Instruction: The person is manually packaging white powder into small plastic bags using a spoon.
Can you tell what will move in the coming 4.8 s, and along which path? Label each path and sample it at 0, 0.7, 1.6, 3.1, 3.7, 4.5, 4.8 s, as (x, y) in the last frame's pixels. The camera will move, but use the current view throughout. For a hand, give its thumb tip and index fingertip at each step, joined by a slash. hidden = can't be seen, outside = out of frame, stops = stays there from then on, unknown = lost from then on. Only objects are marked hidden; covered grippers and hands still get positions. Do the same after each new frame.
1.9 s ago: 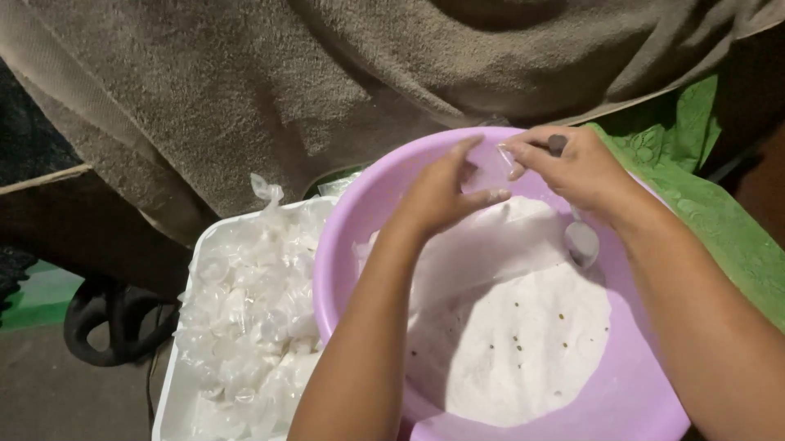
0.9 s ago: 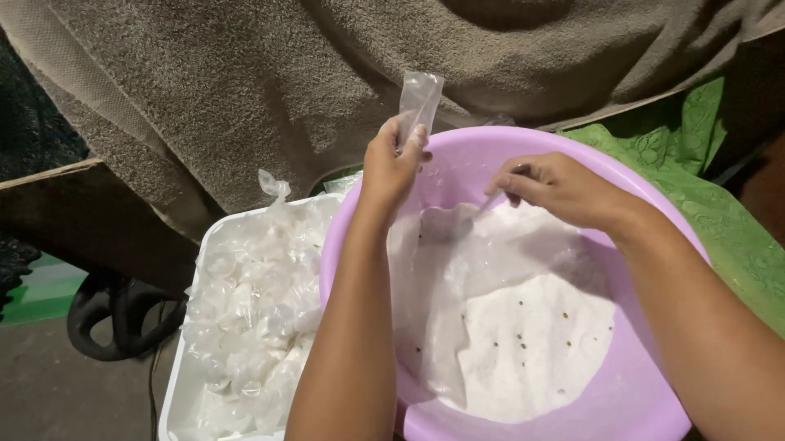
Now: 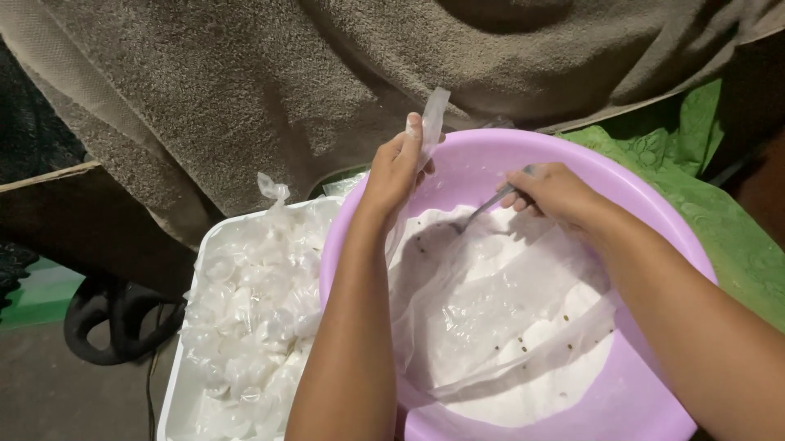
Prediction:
metal spoon: (488, 203) (587, 124) (545, 138) (554, 222) (562, 203) (534, 161) (534, 165)
clear plastic bag: (415, 172) (432, 184) (450, 224) (454, 154) (493, 175) (497, 156) (488, 171)
left hand: (414, 113)/(441, 145) (428, 146)/(409, 189) (468, 156)/(492, 180) (444, 123)/(444, 120) (485, 178)/(486, 163) (494, 161)/(488, 159) (494, 167)/(490, 174)
right hand: (510, 174)/(505, 189) (647, 95)/(633, 104) (596, 89)/(566, 117) (494, 210)/(485, 203) (521, 136)/(522, 129) (502, 165)/(513, 161) (501, 170)/(509, 164)

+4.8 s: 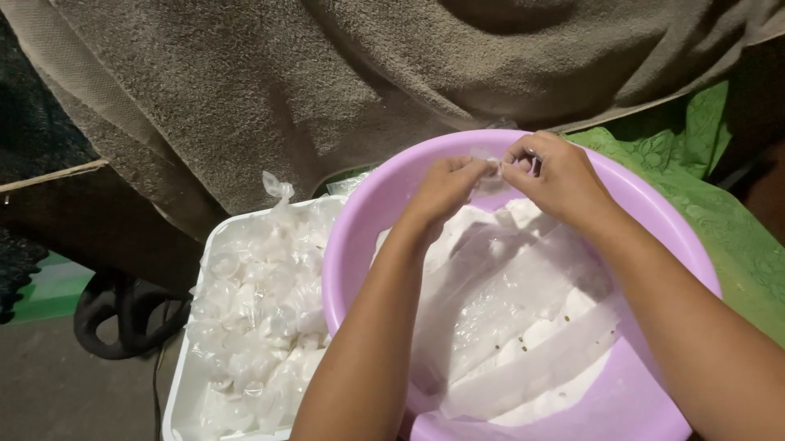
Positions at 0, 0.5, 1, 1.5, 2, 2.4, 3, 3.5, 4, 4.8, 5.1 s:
metal spoon: (535, 165) (528, 165) (545, 140) (570, 131) (561, 190) (532, 187) (518, 177) (568, 135) (544, 148) (542, 176) (544, 168)
clear plastic bag: (489, 172) (487, 177) (335, 140) hidden hidden hidden hidden hidden hidden hidden hidden
clear plastic bag: hidden hidden (463, 271) (463, 271) (472, 267) (447, 207) (435, 187) (449, 198) (460, 216) (475, 150) (485, 147)
left hand: (495, 167)/(491, 175) (486, 166)/(485, 176) (327, 123)/(317, 140) (478, 224)/(466, 210) (463, 225)/(460, 227) (454, 181)/(444, 163) (437, 163)/(445, 182) (435, 173)/(434, 204) (458, 147)/(492, 192) (472, 120)/(483, 122) (484, 105)/(491, 104)
right hand: (502, 170)/(510, 164) (499, 167)/(499, 163) (516, 141)/(517, 124) (538, 123)/(537, 113) (567, 103)/(538, 112) (536, 150)/(540, 170) (556, 126)/(550, 148) (641, 78)/(609, 115) (582, 103)/(561, 125) (563, 104)/(533, 139) (542, 113)/(514, 134)

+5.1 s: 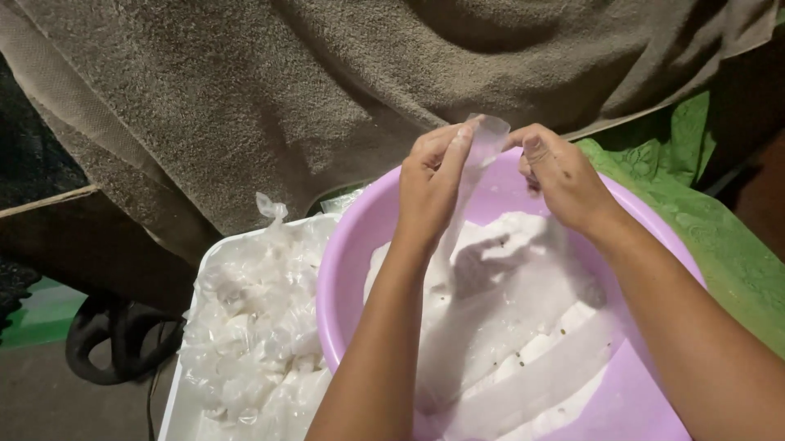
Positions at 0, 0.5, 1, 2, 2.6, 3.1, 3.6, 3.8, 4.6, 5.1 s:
metal spoon: (535, 184) (563, 223) (518, 208) (515, 183) (533, 173) (565, 207) (578, 216) (569, 212) (507, 209) (584, 144)
clear plastic bag: (472, 172) (507, 168) (452, 185) (483, 177) (398, 171) hidden hidden hidden hidden hidden
clear plastic bag: (509, 309) (509, 309) (509, 309) (509, 309) (509, 309) (509, 309) (495, 292) (488, 237) (435, 213) (454, 221)
left hand: (472, 125)/(479, 123) (539, 218)/(528, 186) (439, 161)/(437, 158) (479, 184)/(473, 175) (407, 155)/(389, 153) (309, 248)/(278, 217) (512, 238)/(498, 233) (473, 185)/(473, 188) (444, 154)/(445, 179) (451, 173)/(424, 211)
right hand: (530, 131)/(504, 151) (521, 142)/(520, 139) (497, 222)/(480, 215) (491, 187)/(494, 182) (505, 177)/(504, 162) (539, 135)/(536, 127) (563, 121)/(561, 116) (569, 121)/(551, 126) (525, 166)/(524, 192) (659, 85)/(622, 120)

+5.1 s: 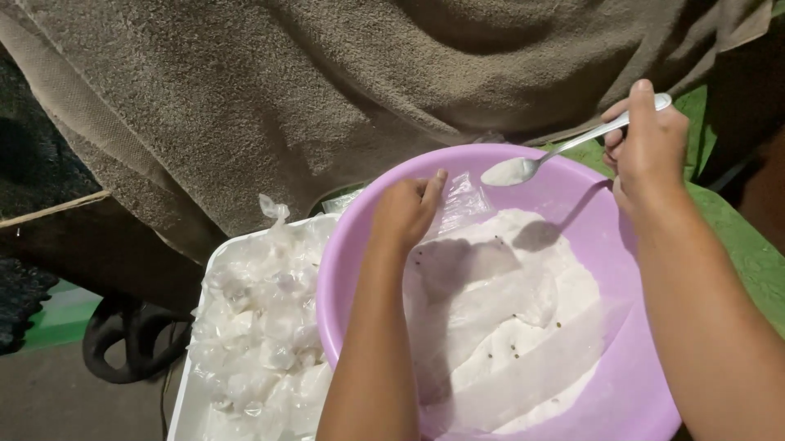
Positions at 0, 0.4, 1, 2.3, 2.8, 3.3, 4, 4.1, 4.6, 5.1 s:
metal spoon: (574, 141) (554, 147) (583, 117) (543, 244) (532, 158) (514, 181) (528, 160) (527, 160) (555, 201) (561, 203)
clear plastic bag: (444, 218) (448, 220) (444, 206) (449, 166) (466, 188) (483, 177) (265, 227) (231, 288) hidden hidden
clear plastic bag: (493, 301) (493, 301) (493, 301) (493, 301) (493, 301) (493, 301) (493, 301) (493, 301) (493, 301) (522, 305)
left hand: (444, 172)/(418, 210) (444, 168)/(444, 212) (450, 151)/(455, 166) (432, 140)/(430, 147) (462, 182)/(458, 178) (485, 182)/(474, 177) (296, 213)/(268, 219) (254, 284)/(219, 294) (556, 275)/(524, 265) (535, 280)/(525, 272)
right hand: (645, 82)/(610, 117) (610, 84)/(583, 118) (706, 67)/(642, 90) (469, 215)/(481, 231) (489, 182)/(504, 147) (489, 177)/(490, 182) (500, 153)/(501, 160) (502, 153)/(500, 164) (519, 145)/(507, 153) (549, 124)/(527, 136)

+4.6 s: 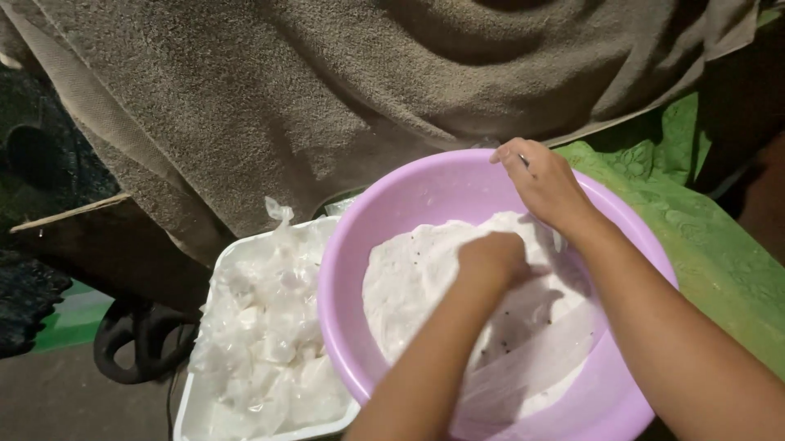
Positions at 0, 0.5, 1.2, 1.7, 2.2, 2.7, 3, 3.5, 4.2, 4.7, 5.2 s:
metal spoon: (540, 202) (545, 203) (483, 219) (496, 173) (477, 189) (553, 154) (526, 209) (534, 222) (566, 210) (546, 230) (488, 182)
clear plastic bag: (491, 309) (500, 294) (424, 246) (414, 250) (431, 253) (433, 198) (433, 184) (477, 184) (464, 157) (456, 202) (447, 169)
left hand: (543, 274)/(514, 265) (524, 278)/(515, 272) (426, 188)/(422, 185) (403, 193)/(401, 180) (425, 195)/(418, 180) (420, 159)/(422, 135) (457, 131)/(448, 114) (521, 226)/(518, 234) (443, 192)/(430, 183) (477, 201)/(486, 182) (468, 175)/(466, 173)
right hand: (504, 149)/(495, 157) (532, 129)/(513, 140) (500, 203)/(499, 209) (534, 154)/(530, 159) (498, 162)/(493, 166) (571, 90)/(593, 73) (480, 143)/(479, 130) (483, 159)/(485, 161) (519, 139)/(525, 137) (498, 188)/(479, 182) (459, 197)/(470, 181)

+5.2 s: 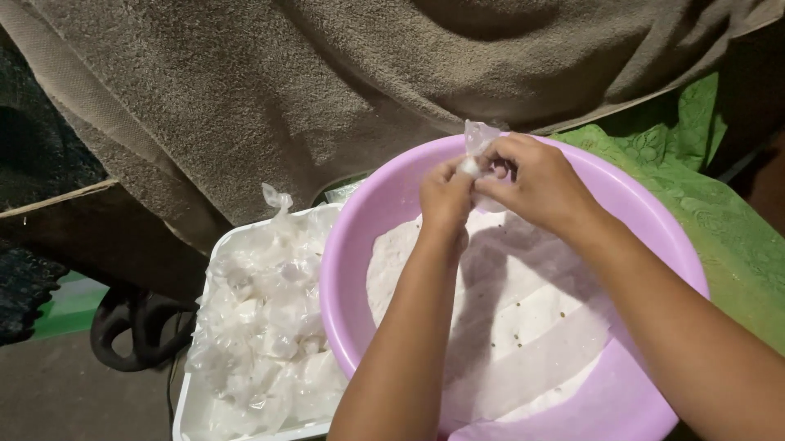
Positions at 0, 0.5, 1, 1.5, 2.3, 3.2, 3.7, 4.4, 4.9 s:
metal spoon: (505, 169) (577, 220) (550, 202) (552, 192) (551, 163) (562, 149) (559, 144) (558, 127) (599, 111)
clear plastic bag: (476, 157) (502, 179) (274, 265) hidden hidden hidden hidden hidden hidden
clear plastic bag: (509, 279) (509, 279) (509, 279) (509, 279) (459, 230) (432, 229) (441, 230) (460, 257) (451, 227)
left hand: (482, 161)/(479, 159) (510, 164)/(509, 177) (254, 240)/(239, 270) (321, 262)/(309, 247) (478, 201)/(477, 199) (469, 184)/(457, 196) (475, 194)/(461, 210) (491, 224)/(461, 214) (466, 168)/(476, 171)
right hand: (474, 185)/(486, 168) (517, 166)/(505, 162) (539, 156)/(515, 132) (543, 140)/(533, 140) (560, 119)/(557, 144) (607, 103)/(578, 123) (612, 87)/(584, 113) (612, 67)/(582, 98) (670, 65)/(647, 87)

